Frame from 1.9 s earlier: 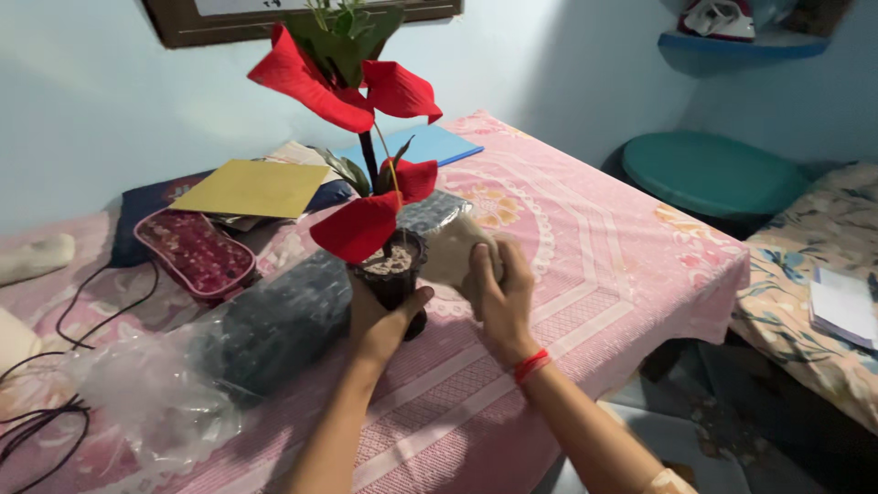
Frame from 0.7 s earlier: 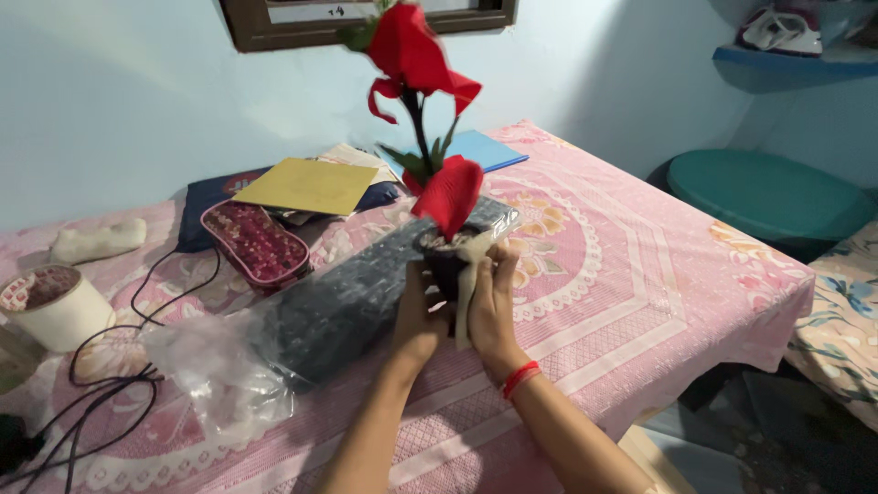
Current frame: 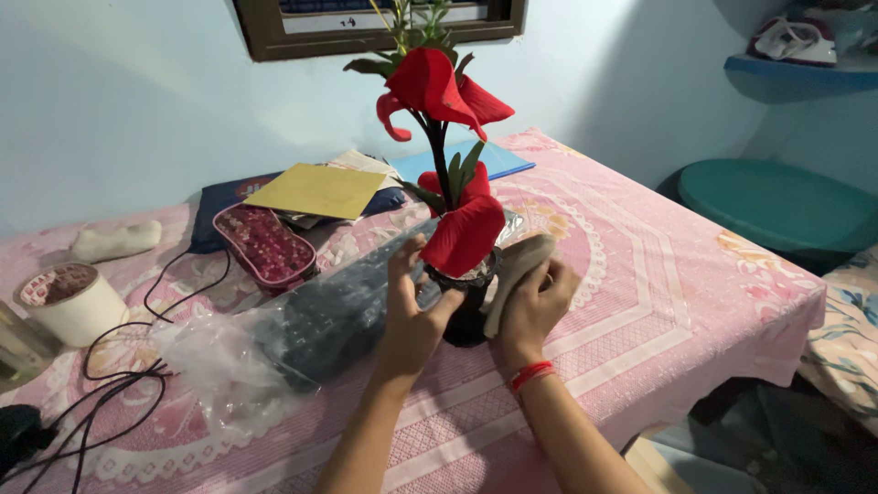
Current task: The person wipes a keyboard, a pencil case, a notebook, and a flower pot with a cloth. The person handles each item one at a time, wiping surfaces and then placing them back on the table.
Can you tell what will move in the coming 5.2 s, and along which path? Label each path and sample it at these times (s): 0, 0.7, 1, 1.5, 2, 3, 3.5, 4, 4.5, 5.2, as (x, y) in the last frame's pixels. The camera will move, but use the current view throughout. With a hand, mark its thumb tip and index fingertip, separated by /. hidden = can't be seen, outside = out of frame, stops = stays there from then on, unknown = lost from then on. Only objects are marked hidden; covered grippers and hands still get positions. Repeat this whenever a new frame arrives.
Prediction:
black flower pot with red artificial flowers: (462, 283) (462, 281) (465, 277) (466, 278) (470, 280) (470, 283) (465, 293) (456, 288) (461, 281) (432, 274)
beige cloth: (516, 270) (542, 288) (542, 288) (542, 288) (542, 288) (542, 288) (529, 295) (547, 262) (512, 275) (478, 281)
left hand: (461, 293)/(426, 236) (440, 236)/(447, 218) (470, 255)/(448, 248) (470, 253)/(453, 244) (484, 251)/(469, 233) (467, 266)/(462, 253) (472, 270)/(457, 240) (485, 291)/(462, 237) (492, 291)/(472, 244) (450, 285)/(411, 242)
right hand: (543, 261)/(539, 264) (431, 301)/(460, 257) (436, 299)/(459, 265) (434, 302)/(458, 268) (435, 300)/(462, 261) (437, 301)/(466, 266) (489, 323)/(491, 287) (573, 253)/(552, 251) (497, 270)/(480, 269) (469, 294)/(456, 299)

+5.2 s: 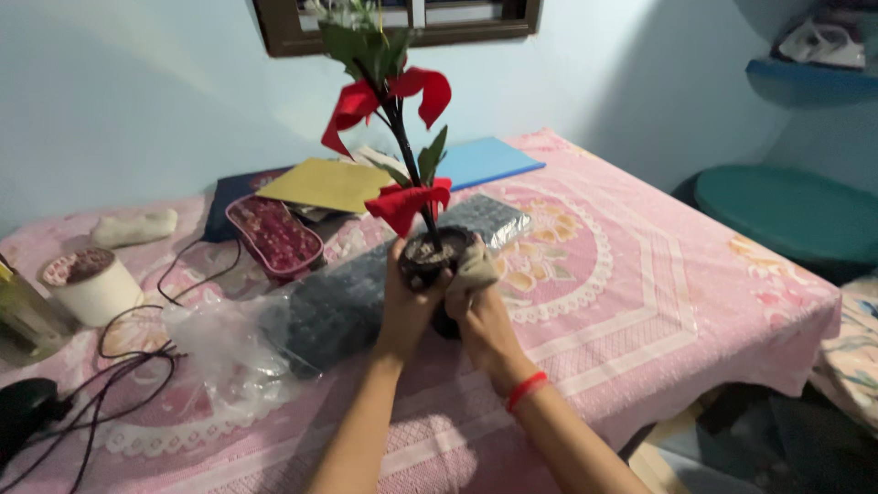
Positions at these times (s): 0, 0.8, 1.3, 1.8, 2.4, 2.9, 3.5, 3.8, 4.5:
black flower pot with red artificial flowers: (434, 266) (444, 278) (429, 265) (426, 264) (428, 281) (409, 266) (383, 264) stops
beige cloth: (475, 270) (486, 280) (469, 279) (466, 280) (469, 281) (421, 304) (431, 293) (409, 314) (431, 305)
left hand: (451, 277)/(414, 235) (454, 294)/(446, 259) (441, 282)/(436, 257) (413, 256)/(419, 250) (388, 263)/(421, 252) (368, 254)/(422, 255) (327, 256)/(384, 230) (344, 244)/(398, 240) (357, 251)/(394, 261)
right hand: (468, 285)/(455, 290) (484, 275)/(470, 299) (463, 288)/(453, 282) (457, 292)/(476, 248) (464, 299)/(466, 255) (430, 350)/(404, 313) (437, 320)/(427, 288) (432, 326)/(424, 287) (419, 346)/(419, 291)

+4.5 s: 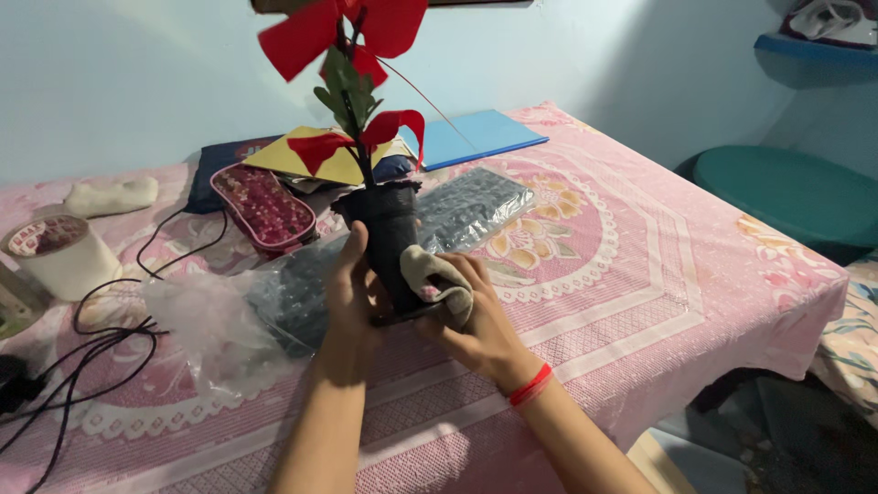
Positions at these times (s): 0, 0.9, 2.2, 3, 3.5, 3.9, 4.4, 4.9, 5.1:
black flower pot with red artificial flowers: (387, 236) (385, 235) (382, 228) (439, 255) (445, 254) (435, 252) (426, 243) (401, 234) (411, 244)
beige cloth: (438, 283) (444, 296) (430, 283) (462, 301) (479, 310) (518, 309) (455, 299) (417, 238) (452, 282)
left hand: (355, 223)/(395, 236) (373, 227)/(388, 217) (413, 236)/(405, 224) (463, 282)/(437, 243) (473, 283)/(438, 241) (465, 274)/(424, 222) (434, 252)/(426, 226) (388, 229)/(421, 222) (426, 249)/(399, 218)
right hand: (421, 328)/(421, 268) (444, 294)/(419, 273) (442, 312)/(434, 269) (471, 308)/(449, 290) (479, 314)/(470, 276) (502, 277)/(482, 267) (474, 236)/(450, 269) (427, 310)/(419, 251) (465, 292)/(453, 252)

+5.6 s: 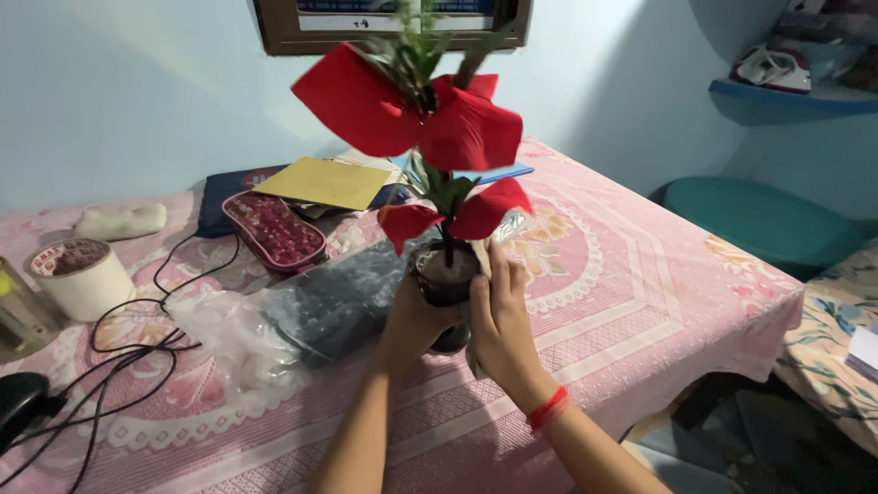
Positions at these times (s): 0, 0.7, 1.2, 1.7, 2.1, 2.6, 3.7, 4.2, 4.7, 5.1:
black flower pot with red artificial flowers: (446, 283) (450, 286) (450, 280) (447, 287) (450, 287) (450, 293) (459, 299) (457, 300) (478, 300) (457, 278)
beige cloth: (480, 302) (504, 319) (484, 331) (507, 295) (492, 302) (487, 274) (499, 296) (483, 304) (526, 320) (519, 279)
left hand: (475, 306)/(453, 259) (461, 284)/(446, 242) (457, 276)/(423, 233) (463, 293)/(451, 246) (477, 315)/(453, 248) (481, 318)/(453, 263) (478, 320)/(455, 263) (486, 313)/(457, 264) (488, 330)/(473, 271) (448, 296)/(450, 257)
right hand: (479, 281)/(491, 242) (492, 255)/(488, 260) (496, 273)/(468, 282) (507, 286)/(529, 249) (496, 267)/(478, 246) (485, 289)/(487, 267) (500, 302)/(496, 268) (492, 321)/(491, 274) (517, 256)/(500, 252) (540, 259)/(514, 259)

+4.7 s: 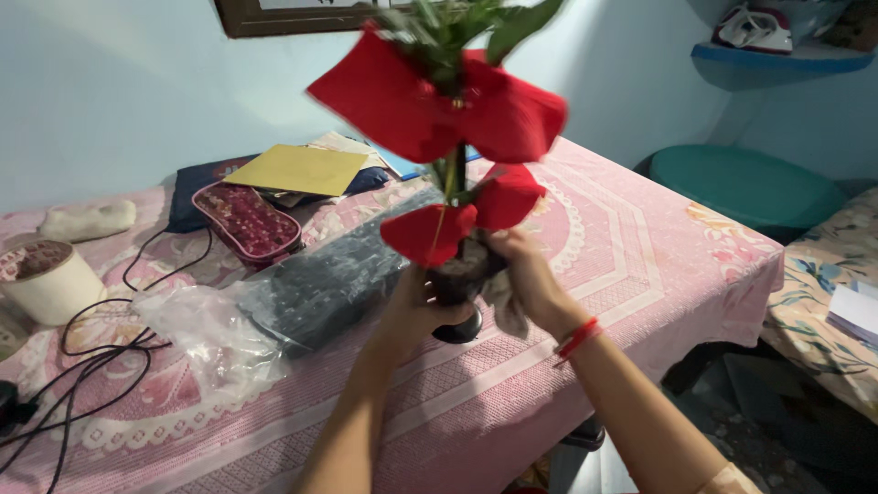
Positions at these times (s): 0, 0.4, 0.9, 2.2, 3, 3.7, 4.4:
black flower pot with red artificial flowers: (457, 280) (435, 259) (405, 248) (403, 246) (400, 240) (395, 252) (401, 252)
beige cloth: (506, 298) (498, 257) (442, 242) (418, 299) (464, 303) (490, 273) (491, 280)
left hand: (468, 309)/(451, 251) (427, 278)/(428, 238) (390, 249)/(420, 234) (390, 246)/(411, 251) (380, 240)/(421, 244) (407, 256)/(402, 225) (435, 256)/(418, 230)
right hand: (494, 234)/(478, 231) (518, 236)/(492, 238) (428, 290)/(452, 234) (423, 338)/(410, 312) (474, 259)/(459, 261) (425, 307)/(458, 250) (450, 291)/(467, 245)

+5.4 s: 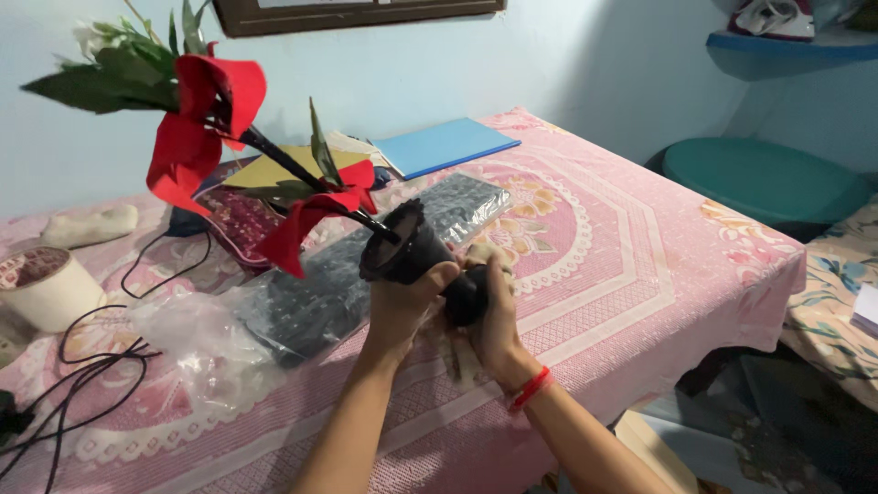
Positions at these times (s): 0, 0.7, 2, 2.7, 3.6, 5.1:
black flower pot with red artificial flowers: (414, 255) (396, 267) (512, 147) (519, 79) (508, 87) (473, 82)
beige cloth: (473, 302) (474, 273) (543, 262) stops
left hand: (454, 268)/(442, 243) (430, 259)/(407, 239) (485, 187)/(476, 169) (408, 204)/(401, 163) (407, 206)/(415, 157) (345, 205)/(346, 190)
right hand: (497, 258)/(455, 259) (485, 254)/(480, 234) (479, 201)/(497, 162) (504, 110)/(537, 83) (509, 123)/(521, 109) (436, 203)/(439, 189)

